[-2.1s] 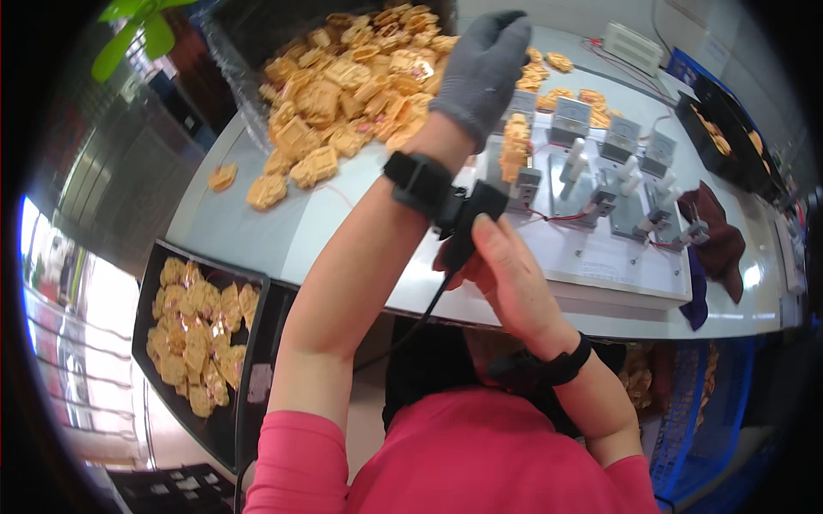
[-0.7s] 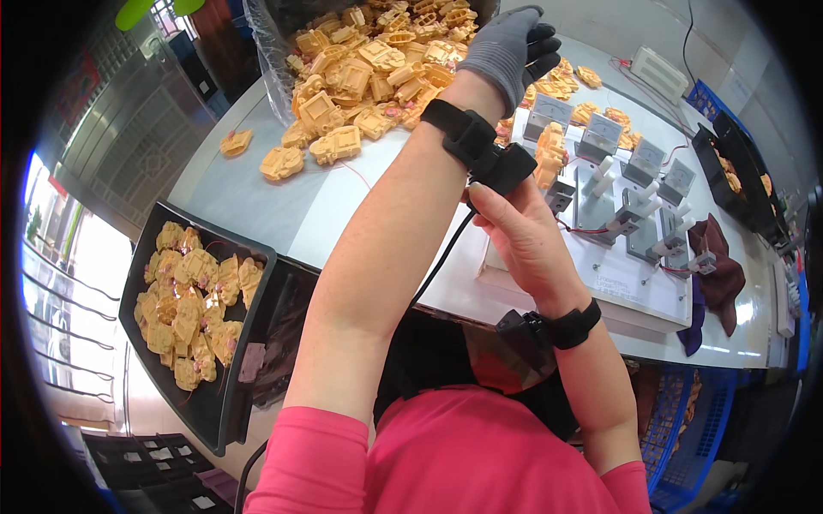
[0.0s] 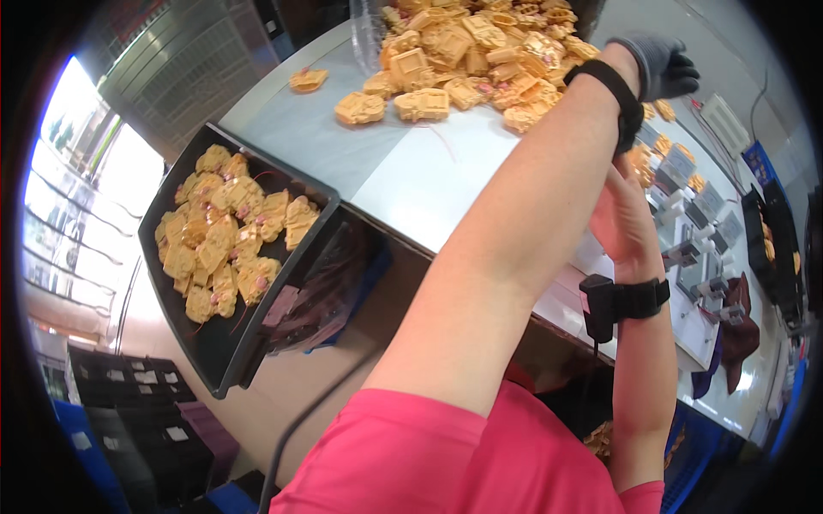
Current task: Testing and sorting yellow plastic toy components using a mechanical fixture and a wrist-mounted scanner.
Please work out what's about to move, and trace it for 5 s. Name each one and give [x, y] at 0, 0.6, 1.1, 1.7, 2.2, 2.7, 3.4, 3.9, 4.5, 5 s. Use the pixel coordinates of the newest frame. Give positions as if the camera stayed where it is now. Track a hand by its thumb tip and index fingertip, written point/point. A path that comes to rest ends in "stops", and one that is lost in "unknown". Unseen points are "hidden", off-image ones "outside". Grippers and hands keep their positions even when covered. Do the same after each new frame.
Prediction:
right hand: [600, 152]/[591, 121] [610, 218]/[618, 164] [557, 278]/[558, 265] [570, 258]/[532, 218] [587, 187]/[558, 197] [573, 175]/[547, 160] [578, 180]/[568, 188] [595, 212]/[574, 205] [542, 230]/[531, 214] [553, 282]/[567, 233]

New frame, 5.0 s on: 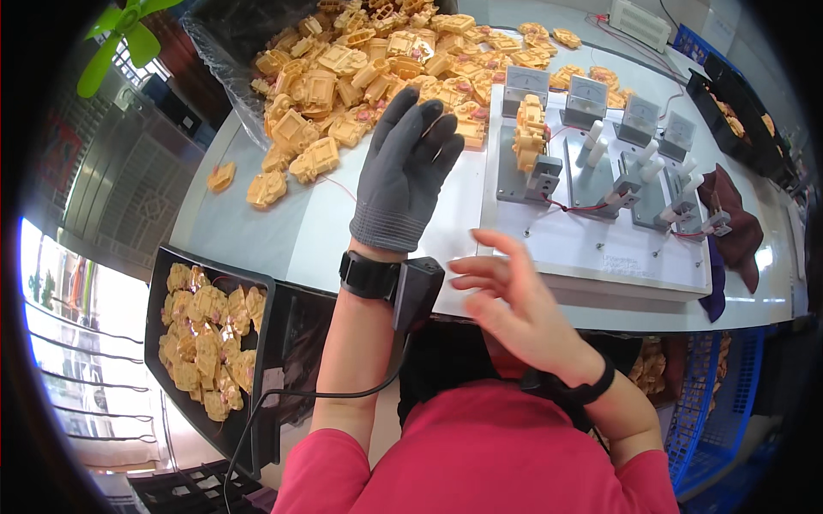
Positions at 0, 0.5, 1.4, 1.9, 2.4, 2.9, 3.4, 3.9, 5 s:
left hand: [408, 118]/[409, 94] [444, 154]/[445, 102] [435, 126]/[428, 91] [475, 191]/[471, 161] [528, 154]/[516, 126] [441, 90]/[442, 73] [443, 124]/[461, 107] [433, 132]/[451, 113] [393, 136]/[406, 130]
right hand: [465, 299]/[476, 236] [436, 342]/[443, 289] [443, 315]/[442, 273] [609, 262]/[606, 249] [535, 243]/[529, 230] [533, 236]/[534, 228] [529, 244]/[529, 236] [520, 240]/[526, 235] [528, 237]/[532, 227]

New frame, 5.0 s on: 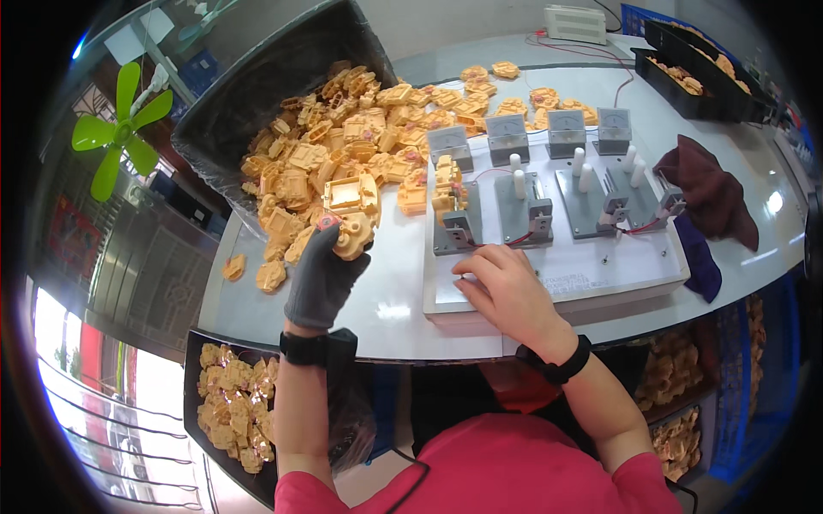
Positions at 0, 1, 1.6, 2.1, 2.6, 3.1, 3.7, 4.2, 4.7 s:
yellow plastic toy gearbox: [350, 213] [457, 187] [506, 162] [510, 178] stops
yellow plastic toy gearbox: [300, 244] [300, 244] [300, 244] [300, 244] [300, 244] [300, 244] [306, 244] [333, 268] [427, 275]
gray sliding contact block with wires: [540, 216] [531, 219] [538, 234] [536, 218] stops
left hand: [333, 228]/[347, 219] [410, 173]/[454, 176] [515, 172]/[491, 135] [454, 197]/[440, 166] [342, 266]/[332, 236] [322, 308]/[305, 291] [318, 260]/[304, 239] [301, 268]/[309, 250] [448, 278]/[422, 244]
right hand: [464, 283]/[465, 273] [534, 242]/[535, 214] [531, 253]/[537, 233] [562, 231]/[571, 205] [555, 243]/[559, 224] [552, 244]/[555, 231] [564, 239]/[566, 225] [561, 239]/[564, 225] [582, 227]/[585, 201]

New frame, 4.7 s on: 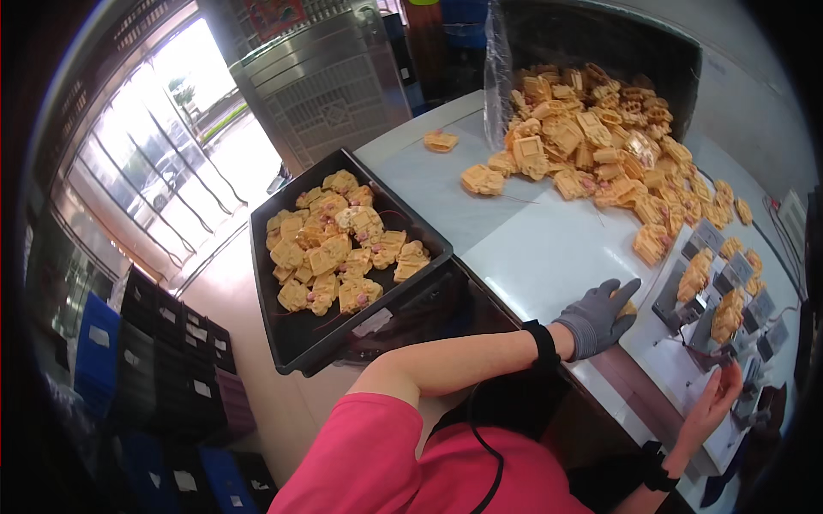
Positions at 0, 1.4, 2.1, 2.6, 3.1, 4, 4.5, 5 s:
yellow plastic toy gearbox: [624, 308] [758, 269] [753, 321] [740, 341] [730, 349] [745, 337] stops
left hand: [625, 323]/[627, 281] [749, 221]/[752, 266] [757, 319]/[752, 298] [747, 333]/[744, 324] [743, 357]/[745, 333] [609, 282]/[614, 278] [607, 274]/[614, 274] [594, 266]/[606, 264]
right hand: [715, 373]/[729, 358] [736, 386]/[743, 376] [735, 383]/[738, 375] [737, 382]/[737, 376] [738, 381]/[742, 378] [715, 404]/[717, 406] stops

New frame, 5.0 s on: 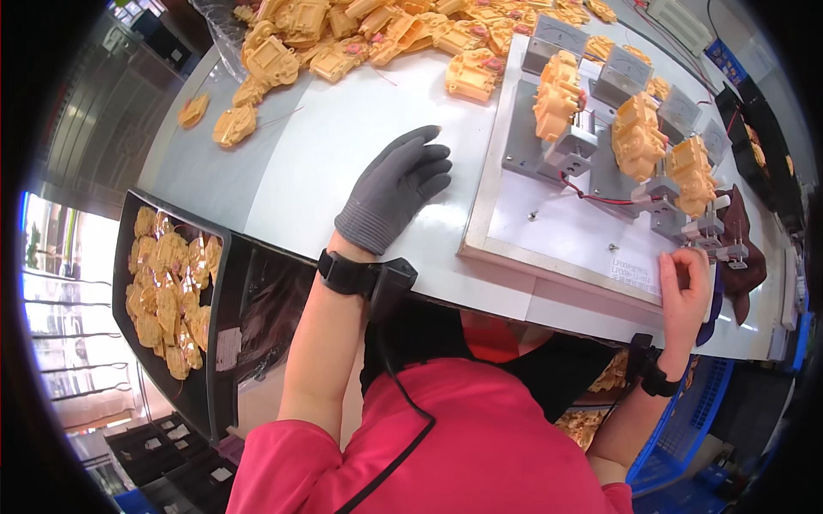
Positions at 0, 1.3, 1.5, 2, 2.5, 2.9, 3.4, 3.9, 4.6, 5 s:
left hand: [414, 143]/[436, 130] [399, 144]/[419, 129] [399, 145]/[419, 130] [401, 145]/[422, 132] [406, 146]/[428, 133] [405, 149]/[429, 136] [405, 150]/[429, 138] [388, 159]/[395, 133] [380, 148]/[405, 124] [379, 151]/[405, 125]
right hand: [666, 259]/[674, 264] [659, 280]/[665, 267] [660, 279]/[665, 268] [659, 279]/[665, 271] [612, 267]/[620, 248] [607, 263]/[614, 251] [612, 255]/[616, 248] [519, 248]/[533, 229] [504, 213]/[516, 213] [510, 213]/[520, 216]

